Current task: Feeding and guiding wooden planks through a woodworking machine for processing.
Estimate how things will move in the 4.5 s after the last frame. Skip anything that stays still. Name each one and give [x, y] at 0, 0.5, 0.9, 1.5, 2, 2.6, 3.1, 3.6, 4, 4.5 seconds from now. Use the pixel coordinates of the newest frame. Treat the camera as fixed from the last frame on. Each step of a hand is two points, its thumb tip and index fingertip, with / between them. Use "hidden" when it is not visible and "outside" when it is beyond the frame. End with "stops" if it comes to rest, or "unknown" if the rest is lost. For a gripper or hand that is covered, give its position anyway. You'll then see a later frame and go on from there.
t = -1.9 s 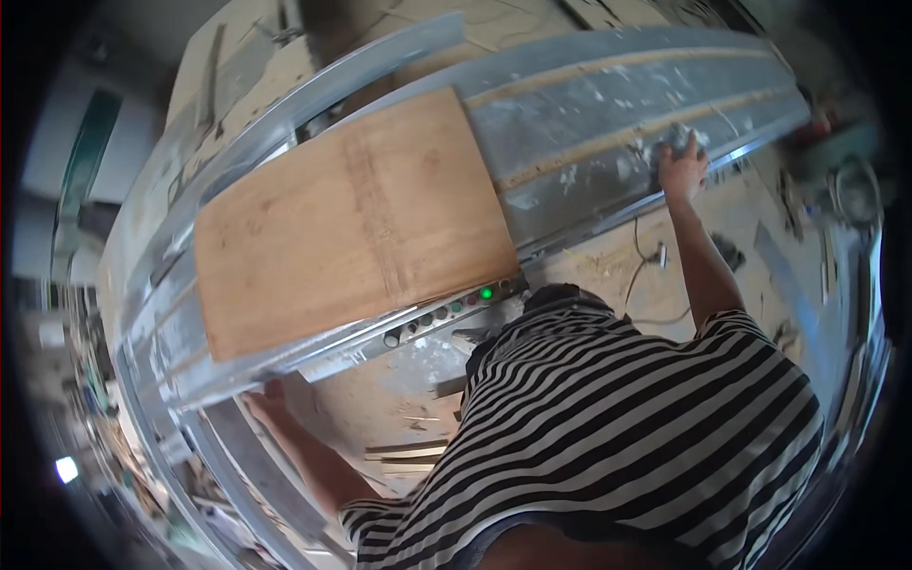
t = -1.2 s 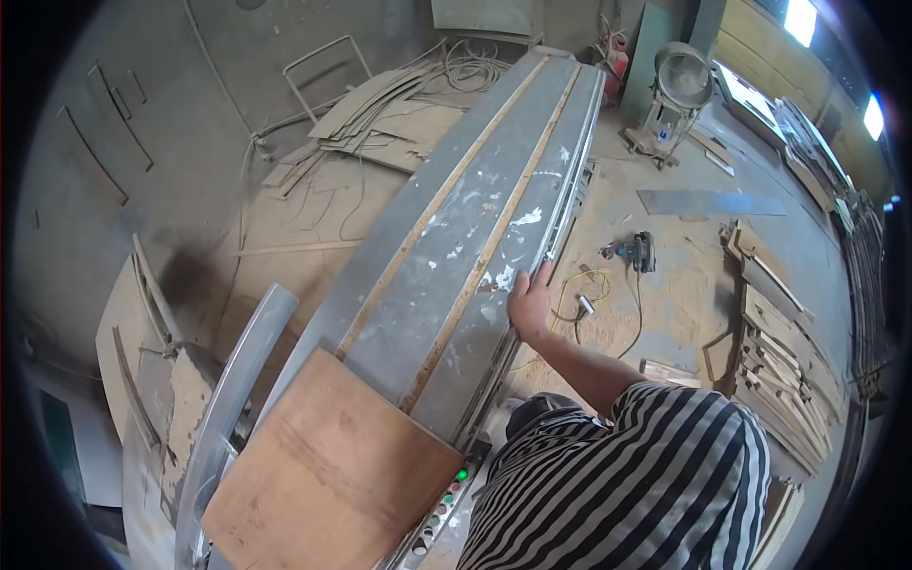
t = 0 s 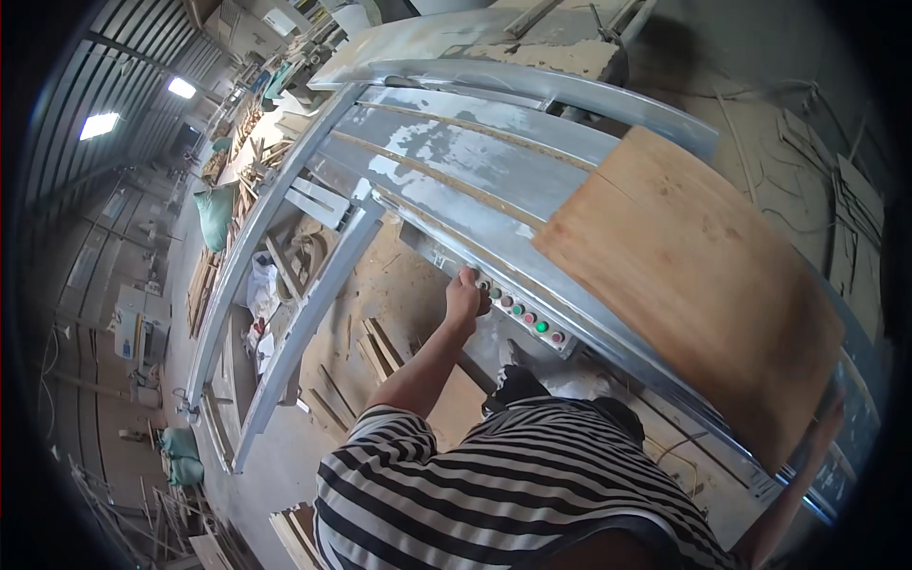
wide plywood board stack: [701, 285] [665, 236] [549, 161] [465, 126] [445, 123] [446, 124] [418, 129] [431, 156] stops
metal sliding saw table with crosscut frame: [591, 249] [538, 210] [504, 197] [477, 197] [469, 186] [477, 195] [491, 192] stops
left hand: [474, 262]/[490, 274] [343, 277]/[328, 271] [351, 276]/[336, 273] [353, 277]/[335, 272] [355, 280]/[339, 277] [355, 282]/[341, 277] [315, 242]/[314, 242] [376, 146]/[374, 156] [371, 144]/[368, 155] [368, 145]/[367, 153]
right hand: [839, 415]/[846, 410] [806, 339]/[809, 340] [667, 212]/[687, 201] [501, 125]/[517, 107] [473, 117]/[487, 106] [462, 125]/[464, 117] [454, 105]/[454, 104] [488, 88]/[505, 99] stops

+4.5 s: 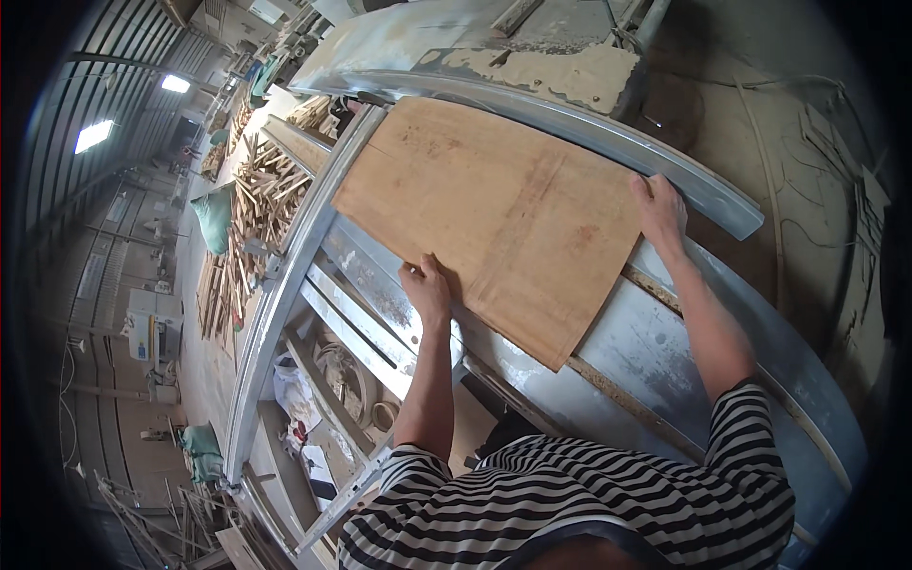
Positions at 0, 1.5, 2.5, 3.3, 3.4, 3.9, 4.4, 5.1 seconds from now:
wide plywood board stack: [492, 221] [497, 220] [491, 221] [500, 225] [502, 228] [506, 229] stops
metal sliding saw table with crosscut frame: [616, 335] [616, 335] [614, 323] [604, 324] [604, 325] [602, 322] stops
left hand: [424, 254]/[420, 260] [420, 329]/[397, 319] [398, 390]/[405, 400] [393, 388]/[401, 396] stops
right hand: [634, 176]/[647, 191] [571, 282]/[568, 274] [574, 272]/[572, 265] [570, 272]/[561, 263] [570, 273]/[562, 263] [569, 271]/[563, 264] [569, 270]/[566, 264] [569, 268]/[559, 258]

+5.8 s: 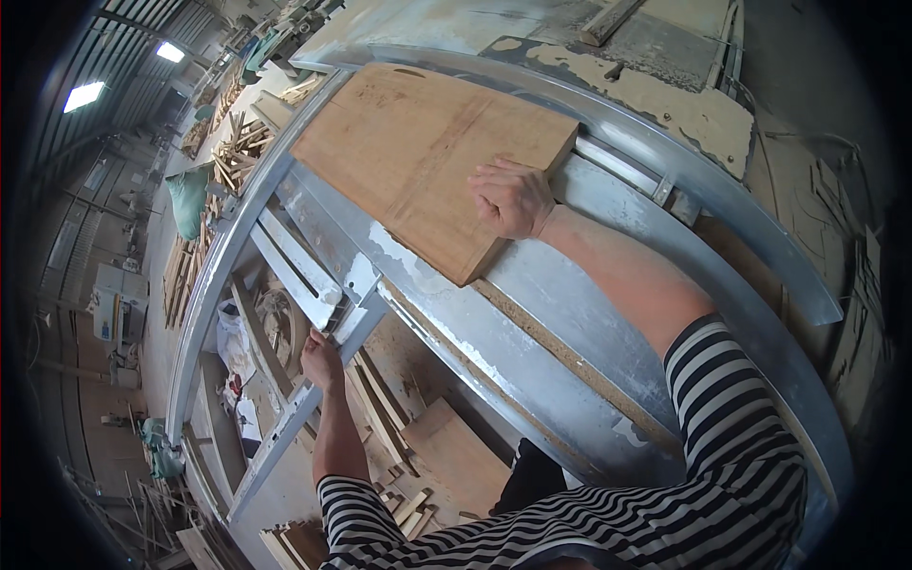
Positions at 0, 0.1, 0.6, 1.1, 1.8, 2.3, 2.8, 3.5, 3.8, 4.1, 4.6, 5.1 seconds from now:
wide plywood board stack: [430, 157] [432, 159] [433, 161] [437, 163] [440, 165] [442, 168] [445, 172] [427, 170] [418, 157] [417, 166] [397, 190] [406, 187]
metal sliding saw table with crosscut frame: [524, 274] [525, 276] [527, 281] [527, 284] [532, 288] [535, 290] [540, 295] [511, 305] [508, 297] [517, 298] [539, 291] [539, 291]
left hand: [313, 328]/[321, 340] [313, 328]/[321, 340] [311, 327]/[320, 340] [312, 326]/[320, 338] [310, 326]/[318, 337] [309, 324]/[314, 332] [306, 323]/[312, 330] [317, 324]/[322, 331] [322, 322]/[329, 332] [325, 323]/[332, 333] [315, 320]/[310, 316] [432, 99]/[434, 97]
right hand: [481, 196]/[474, 188] [481, 195]/[474, 188] [482, 194]/[477, 189] [481, 190]/[478, 187] [479, 189]/[478, 190] [478, 187]/[480, 189] [478, 184]/[489, 190] [488, 184]/[488, 180] [488, 179]/[484, 168] [486, 195]/[490, 194] [433, 268]/[437, 266] [483, 282]/[481, 263]

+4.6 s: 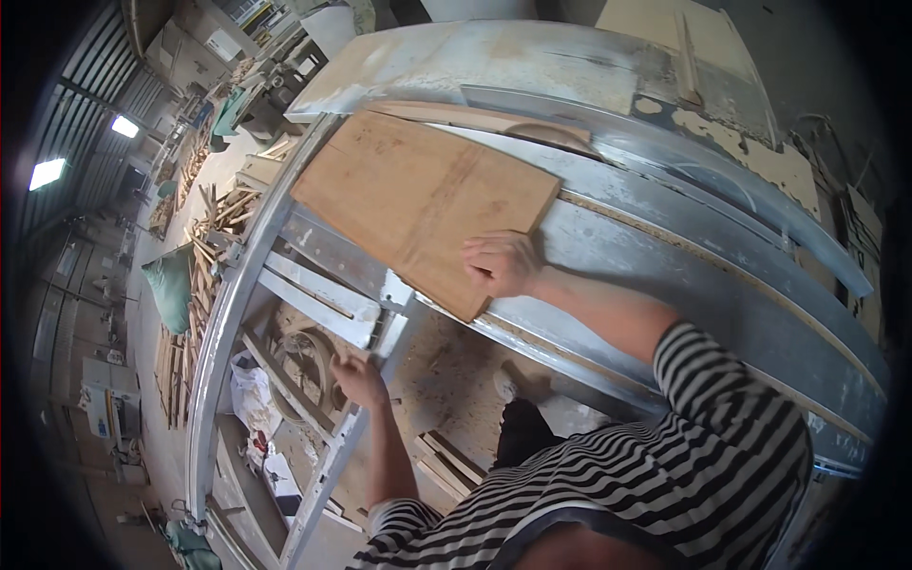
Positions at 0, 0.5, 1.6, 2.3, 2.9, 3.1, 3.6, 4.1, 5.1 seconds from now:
wide plywood board stack: [428, 204] [421, 209] [413, 224] [410, 234] [400, 225] [426, 266] [560, 388] [734, 387] [759, 290]
thin plywood edge strip: [477, 118] [477, 118] [414, 73] hidden hidden hidden hidden hidden hidden
left hand: [349, 353]/[341, 351] [427, 130]/[426, 129] [402, 85]/[406, 82] [328, 279]/[335, 278] [435, 299]/[435, 304] [456, 346]/[458, 350] [606, 466]/[592, 452] [649, 440]/[641, 438] [711, 332]/[694, 337]
right hand: [471, 267]/[475, 265] [516, 272]/[510, 257] [522, 294]/[522, 270] [553, 240]/[556, 221] [527, 202]/[539, 187] [565, 256]/[571, 239] [683, 420]/[651, 399] [817, 403]/[803, 386] [827, 328]/[826, 317]

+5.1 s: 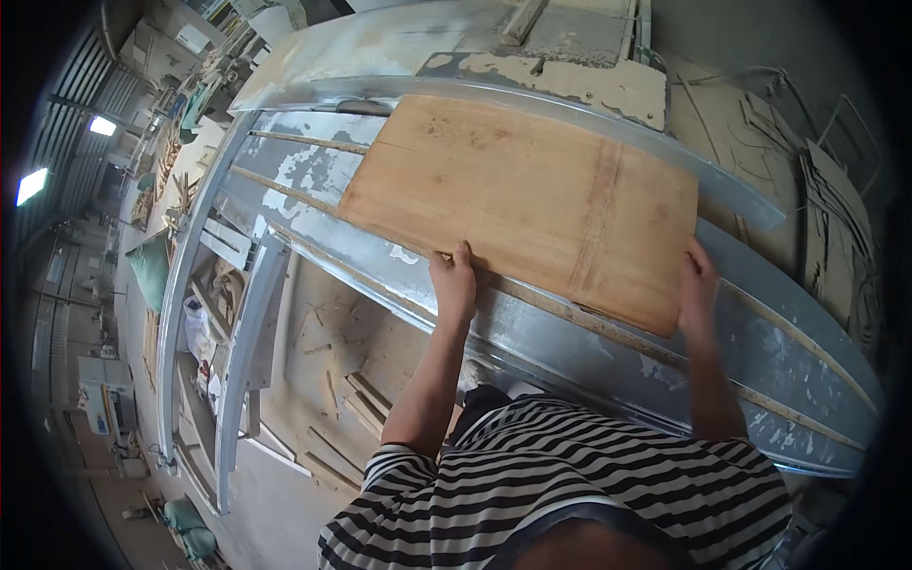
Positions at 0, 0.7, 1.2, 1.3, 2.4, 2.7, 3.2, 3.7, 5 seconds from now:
wide plywood board stack: [534, 199] [510, 191] [468, 180] [462, 181] [399, 158] [391, 153] [372, 149] [350, 143] [317, 143]
metal sliding saw table with crosscut frame: [570, 313] [570, 313] [468, 274] [466, 276] [457, 272] [454, 269] [442, 262] [435, 254] [421, 235]
left hand: [461, 238]/[457, 246] [451, 235]/[439, 239] [350, 270]/[334, 275] [348, 277]/[339, 282] [347, 279]/[358, 280] [348, 278]/[358, 279] [350, 280]/[358, 280] [351, 282]/[356, 282] [374, 181]/[355, 168]
right hand: [685, 252]/[688, 241] [643, 255]/[638, 253] [602, 239]/[596, 233] [595, 235]/[589, 229] [461, 198]/[461, 193] [440, 191]/[441, 188] [409, 182]/[410, 180] [376, 172]/[379, 172] [380, 148]/[381, 146]

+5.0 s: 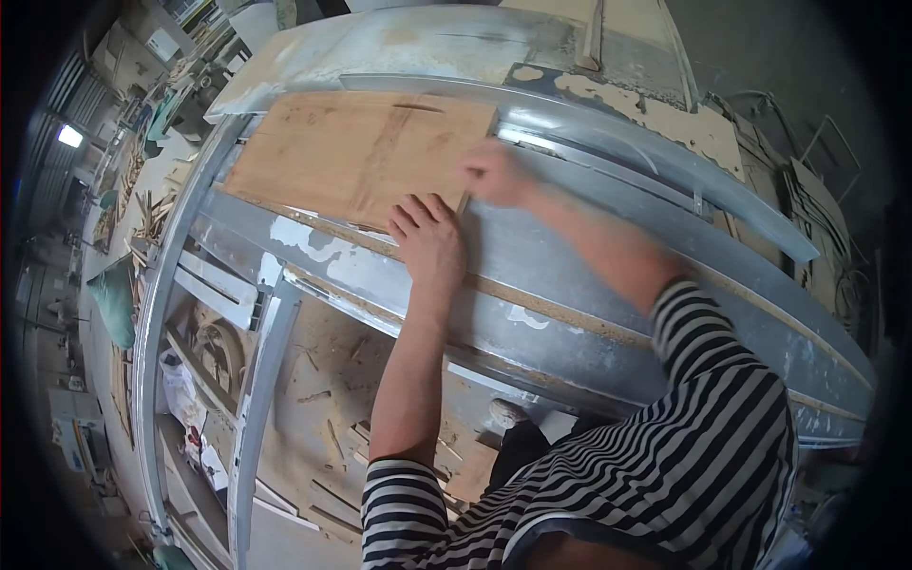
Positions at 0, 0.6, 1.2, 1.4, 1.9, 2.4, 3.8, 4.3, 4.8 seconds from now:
wide plywood board stack: [363, 160] [369, 157] [363, 156] [358, 154] [334, 156] [321, 166] [277, 219] [312, 140] [287, 209]
long narrow wooden slat: hidden hidden hidden [381, 96] [346, 96] [296, 96] [264, 298] [406, 441] hidden
left hand: [446, 216]/[420, 198] [459, 210]/[429, 184] [462, 176]/[425, 151] [450, 172]/[416, 147] [423, 173]/[394, 143] [419, 187]/[394, 159] [329, 322]/[333, 317] [494, 510]/[476, 516] [456, 561]/[456, 569]
right hand: [457, 174]/[458, 171] [495, 119]/[464, 108] [492, 122]/[456, 107] [481, 119]/[444, 105] [428, 107]/[400, 101] [359, 95]/[344, 87] [322, 190]/[328, 186] [339, 130]/[344, 110] [339, 203]/[358, 177]

